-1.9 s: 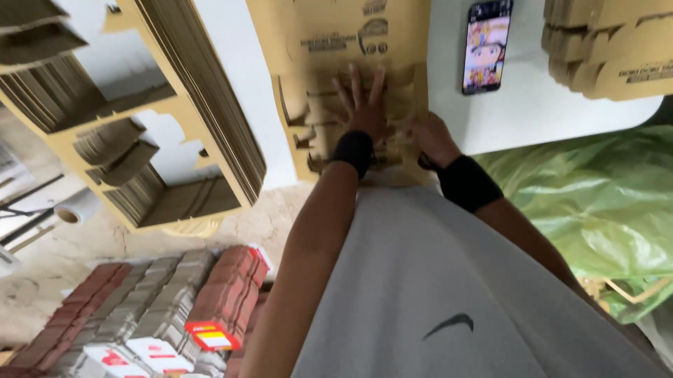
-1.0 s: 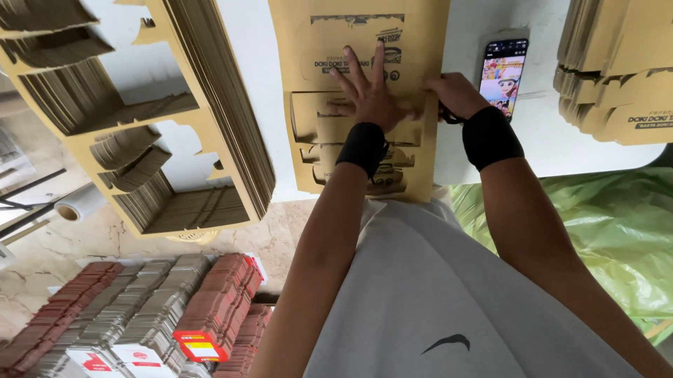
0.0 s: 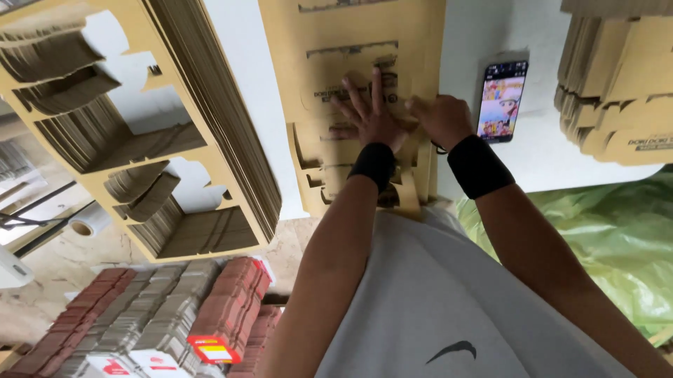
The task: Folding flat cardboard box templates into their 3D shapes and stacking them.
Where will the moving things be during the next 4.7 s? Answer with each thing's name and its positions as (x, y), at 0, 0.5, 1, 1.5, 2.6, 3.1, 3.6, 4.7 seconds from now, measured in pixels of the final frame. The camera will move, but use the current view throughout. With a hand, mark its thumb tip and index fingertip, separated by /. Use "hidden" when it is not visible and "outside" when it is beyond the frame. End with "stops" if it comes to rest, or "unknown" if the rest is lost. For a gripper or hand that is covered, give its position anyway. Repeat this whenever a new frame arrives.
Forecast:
large die-cut brown cardboard sheet: (355, 100) (363, 104) (362, 98) (369, 103) (372, 101) (369, 104) (367, 115) (367, 133)
left hand: (419, 118)/(373, 70) (394, 122)/(323, 89) (387, 125)/(323, 88) (406, 122)/(332, 88) (369, 128)/(337, 96) (364, 221)/(364, 188) (354, 212)/(356, 193) (351, 210)/(354, 201)
right hand: (409, 101)/(434, 121) (409, 95)/(411, 111) (412, 109)/(413, 110) (428, 121)/(424, 112) (434, 142)/(441, 129) (436, 140)/(447, 120) (433, 156)/(445, 140) (427, 205)/(423, 201)

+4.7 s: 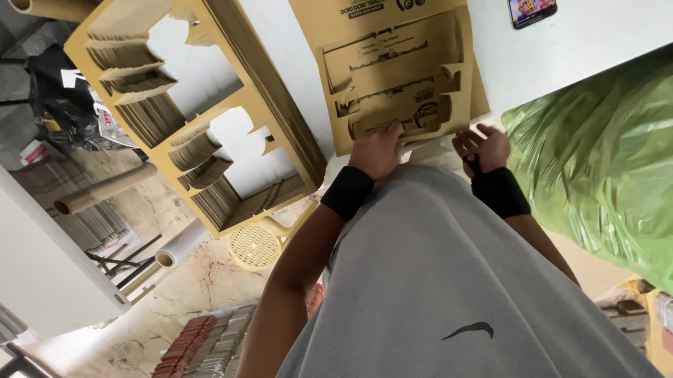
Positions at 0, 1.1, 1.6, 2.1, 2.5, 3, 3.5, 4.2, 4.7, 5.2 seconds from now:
large die-cut brown cardboard sheet: (391, 50) (386, 46) (404, 37) (403, 35) (406, 31) (383, 28) (386, 14) (380, 13) (374, 22) (394, 32)
printed brown takeaway box template: hidden hidden hidden hidden hidden (382, 92) (429, 114) outside outside outside
left hand: (397, 141)/(398, 134) (396, 144)/(394, 136) (398, 132)/(391, 131) (396, 129)/(391, 130) (392, 128)/(387, 130) (396, 135)/(390, 126) (392, 105)/(387, 91) (392, 135)/(400, 125) (395, 144)/(398, 140) (392, 142)/(400, 141)
right hand: (482, 126)/(476, 127) (414, 137)/(410, 139) (424, 136)/(425, 133) (428, 131)/(428, 132) (415, 122)/(413, 128) (407, 118)/(403, 116) (468, 131)/(471, 127) outside outside outside

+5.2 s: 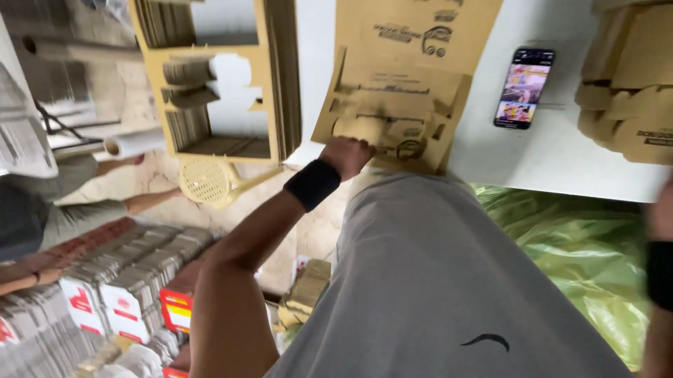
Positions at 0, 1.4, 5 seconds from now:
large die-cut brown cardboard sheet: (405, 68) (377, 71) (396, 74)
left hand: (358, 155)/(365, 157) (296, 117)/(323, 119) (347, 145)/(349, 142)
right hand: (608, 150)/(617, 145) (374, 156)/(385, 160) unknown

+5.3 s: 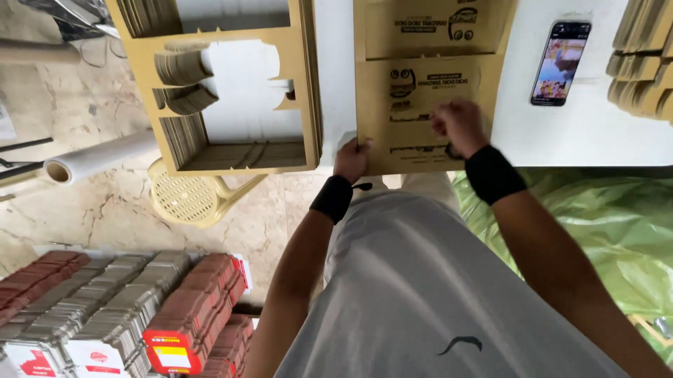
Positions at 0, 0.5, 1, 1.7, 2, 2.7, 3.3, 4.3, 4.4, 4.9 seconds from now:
large die-cut brown cardboard sheet: (429, 68) (435, 75) (433, 76) (427, 75) (427, 68) (443, 81) (437, 68) (431, 81) (432, 78) (423, 83)
left hand: (376, 139)/(370, 142) (380, 142)/(365, 146) (374, 144)/(362, 146) (376, 151)/(360, 152) (393, 149)/(374, 149) (382, 162)/(381, 156) (379, 168)/(395, 164) (372, 157)/(358, 156) (371, 156)/(359, 157) (417, 163)/(413, 127)
right hand: (436, 109)/(436, 120) (391, 153)/(398, 164) (378, 152)/(389, 159) (388, 160)/(395, 167) (388, 145)/(389, 154) (379, 153)/(396, 163) (413, 161)/(430, 164) (421, 142)/(434, 152) (451, 132)/(458, 149) (473, 163)/(454, 173)

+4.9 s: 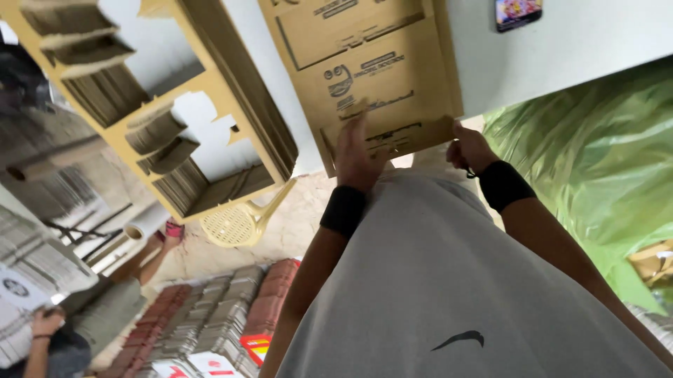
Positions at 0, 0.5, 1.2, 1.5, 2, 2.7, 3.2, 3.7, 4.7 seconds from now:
large die-cut brown cardboard sheet: (368, 61) (361, 41) (359, 30) (365, 30) (358, 39) (353, 44) (355, 41) (352, 52) (371, 60)
left hand: (384, 146)/(364, 114) (435, 136)/(445, 65) (415, 126)/(434, 65) (432, 123)/(434, 62) (410, 117)/(430, 61) (431, 119)/(425, 64) (410, 115)/(423, 66) (375, 101)/(370, 76) (325, 98)/(320, 96)
right hand: (458, 121)/(446, 136) (453, 122)/(444, 149) (448, 122)/(435, 144) (443, 110)/(440, 138) (445, 124)/(454, 135) (433, 136)/(438, 140) (407, 120)/(417, 130) (434, 143)/(436, 135) (374, 105)/(385, 115)

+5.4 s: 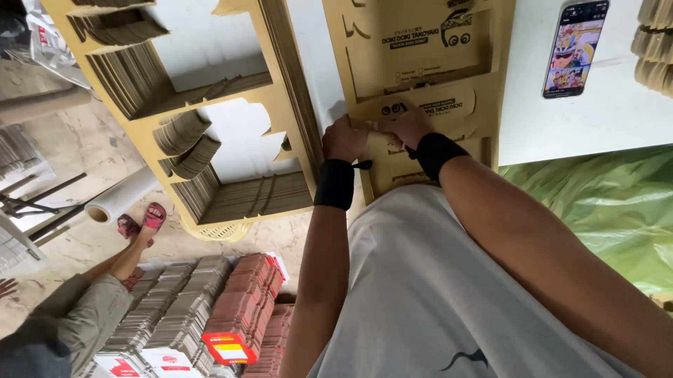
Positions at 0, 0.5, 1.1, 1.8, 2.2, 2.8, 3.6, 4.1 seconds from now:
large die-cut brown cardboard sheet: (421, 89) (419, 86) (418, 92) (420, 101) (418, 103) (423, 97) stops
left hand: (367, 123)/(355, 128) (363, 117)/(354, 116) (365, 133)/(347, 124) (361, 147)/(355, 145) (360, 151)/(351, 152) (376, 159)/(367, 156) (375, 165)/(357, 158) (392, 158)/(367, 157)
right hand: (375, 126)/(393, 139) (378, 124)/(390, 140) (379, 133)/(391, 140) (378, 153)/(389, 164) (373, 152)/(388, 162) (367, 147)/(391, 156) (386, 172)/(403, 177) (392, 162)/(402, 169)

